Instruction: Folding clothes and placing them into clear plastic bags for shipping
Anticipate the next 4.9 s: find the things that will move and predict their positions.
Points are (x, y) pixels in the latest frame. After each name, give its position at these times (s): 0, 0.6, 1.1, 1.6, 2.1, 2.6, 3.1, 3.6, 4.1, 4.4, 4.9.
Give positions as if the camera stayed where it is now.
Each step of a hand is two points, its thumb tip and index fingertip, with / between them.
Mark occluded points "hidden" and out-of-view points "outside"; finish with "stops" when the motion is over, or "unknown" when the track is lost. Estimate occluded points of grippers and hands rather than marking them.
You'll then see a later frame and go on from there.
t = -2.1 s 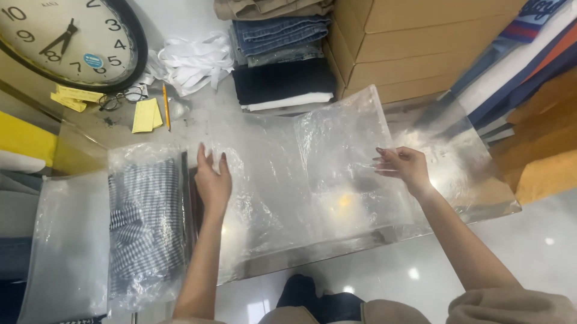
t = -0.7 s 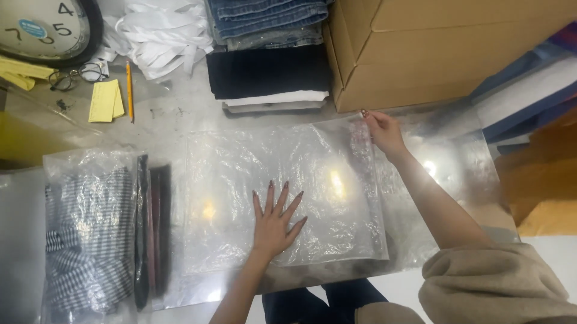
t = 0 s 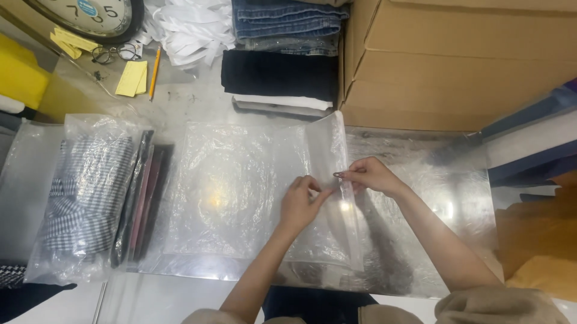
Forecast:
black folded garment: (279, 75) (279, 75) (279, 75) (279, 75) (279, 75) (280, 72) (277, 65) (240, 82) (304, 149) (353, 180) (435, 198)
left hand: (333, 192)/(319, 191) (336, 191)/(325, 198) (263, 167)/(269, 185) (334, 189)/(331, 199) (261, 129)/(269, 129) (269, 93)/(273, 97) (265, 77)/(275, 86) (233, 83)/(236, 89) (303, 130)/(286, 110) (351, 155)/(336, 144) (377, 189)/(351, 161)
right hand: (340, 175)/(346, 179) (329, 176)/(336, 178) (354, 179)/(358, 182) (359, 166)/(375, 140) (298, 95)/(294, 101) (305, 72)/(305, 101) (299, 61)/(304, 83) (271, 147)/(262, 125) (345, 125)/(320, 133) (380, 153)/(365, 157) (467, 174)/(456, 172)

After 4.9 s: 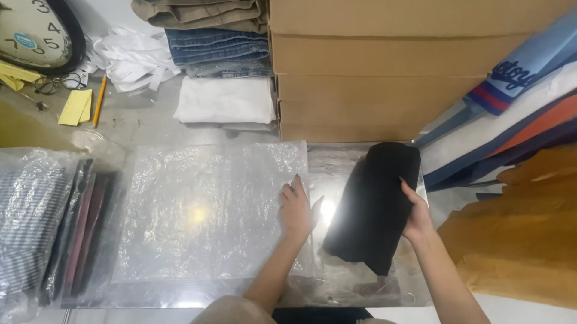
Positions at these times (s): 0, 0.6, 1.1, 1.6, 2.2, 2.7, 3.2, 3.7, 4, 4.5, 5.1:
clear plastic zip bag: (218, 212) (218, 212) (218, 213) (205, 217) (157, 249) (203, 220) (223, 236) (226, 232) (220, 235) (212, 232) (224, 225)
black folded garment: (374, 207) (363, 210) (348, 218) (337, 236) (249, 219) (245, 213) (198, 201) (178, 207) (162, 206) (147, 196) (140, 201)
left hand: (322, 201)/(295, 176) (309, 185)/(296, 171) (296, 191)/(296, 177) (288, 188)/(291, 173) (252, 232)/(247, 212) (213, 284)/(220, 281) (225, 306)/(231, 305) (191, 278)/(201, 272) (201, 282)/(206, 279) (199, 280)/(204, 277) (152, 252)/(158, 248)
right hand: (403, 181)/(395, 180) (381, 183)/(374, 181) (347, 191)/(342, 191) (299, 212)/(307, 205) (275, 219)/(248, 185) (235, 179)/(233, 183) (196, 178)/(205, 178) (192, 222)/(216, 189) (174, 219)/(200, 191) (167, 205)/(175, 183) (295, 187)/(291, 181)

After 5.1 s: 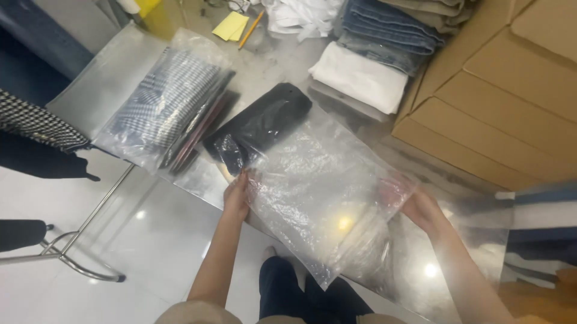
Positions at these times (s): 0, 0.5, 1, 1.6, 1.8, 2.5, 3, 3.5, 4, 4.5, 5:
clear plastic zip bag: (308, 180) (296, 188) (302, 188) (296, 183) (299, 170) (291, 80) (292, 59) (304, 147) (307, 160) (309, 162) (310, 165)
black folded garment: (259, 124) (258, 130) (259, 130) (276, 136) (292, 138) (293, 53) (291, 51) (315, 158) (318, 178) (322, 182) (322, 187)
left hand: (246, 171)/(246, 171) (239, 182)/(238, 177) (231, 177)/(237, 183) (213, 163)/(219, 164) (213, 147)/(220, 147) (191, 50)/(200, 55) (199, 77)/(210, 97) (261, 192)/(259, 209) (258, 210)/(242, 208) (273, 156)/(272, 141) (275, 156)/(271, 140)
right hand: (402, 175)/(391, 171) (397, 142)/(391, 141) (320, 116)/(324, 122) (342, 118)/(338, 117) (359, 107)/(355, 108) (388, 29)/(391, 28) (385, 44)/(392, 52) (384, 143)/(386, 145) (399, 154)/(392, 156) (288, 168)/(285, 169) (283, 181)/(284, 183)

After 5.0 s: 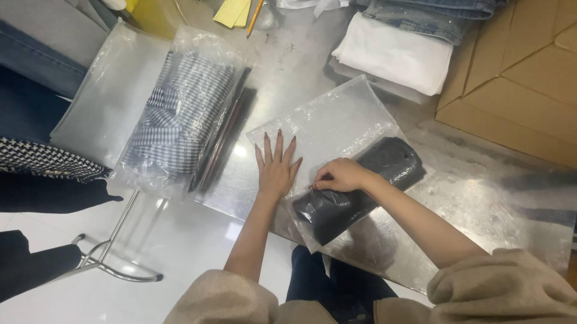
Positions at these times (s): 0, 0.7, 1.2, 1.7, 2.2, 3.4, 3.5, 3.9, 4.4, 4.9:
clear plastic zip bag: (341, 164) (340, 165) (339, 167) (341, 165) (351, 166) (350, 148) (351, 147) (350, 149) (348, 150) (360, 145)
black folded garment: (359, 189) (359, 196) (360, 199) (357, 193) (364, 194) (349, 156) (350, 154) (348, 156) (347, 155) (361, 146)
left hand: (302, 158)/(294, 139) (334, 159)/(324, 133) (333, 160)/(325, 134) (349, 217)/(347, 189) (341, 209)/(343, 185) (307, 139)/(298, 150) (307, 137)/(296, 149) (306, 132)/(289, 140) (298, 131)/(286, 113) (319, 159)/(329, 133)
right hand: (315, 186)/(315, 188) (356, 157)/(361, 158) (361, 166)/(370, 168) (394, 169)/(395, 155) (401, 175)/(398, 158) (420, 127)/(418, 126) (430, 118)/(424, 124) (399, 131)/(407, 139) (397, 136)/(414, 135) (395, 123)/(409, 133)

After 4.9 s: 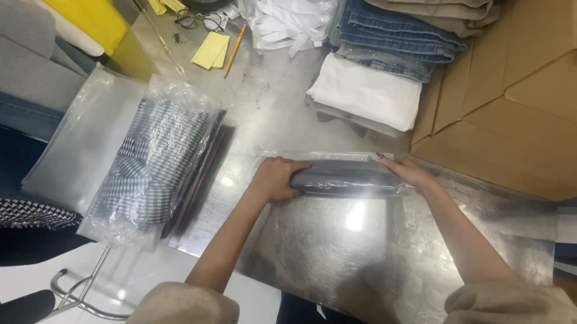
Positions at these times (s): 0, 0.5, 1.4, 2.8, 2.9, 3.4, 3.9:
clear plastic zip bag: (341, 176) (338, 162) (339, 197) (134, 159) (141, 158) (130, 158) (144, 158)
black folded garment: (341, 178) (336, 163) (339, 198) (134, 161) (141, 160) (130, 159) (144, 158)
left hand: (299, 194)/(308, 167) (313, 174)/(315, 154) (332, 221)/(316, 196) (108, 201)/(124, 170) (117, 198)/(131, 167) (106, 193)/(123, 157) (109, 190)/(114, 154)
right hand: (373, 155)/(389, 162) (393, 177)/(387, 179) (344, 191)/(351, 189) (131, 148)/(164, 146) (135, 148)/(166, 147) (112, 143)/(180, 134) (160, 142)/(207, 141)

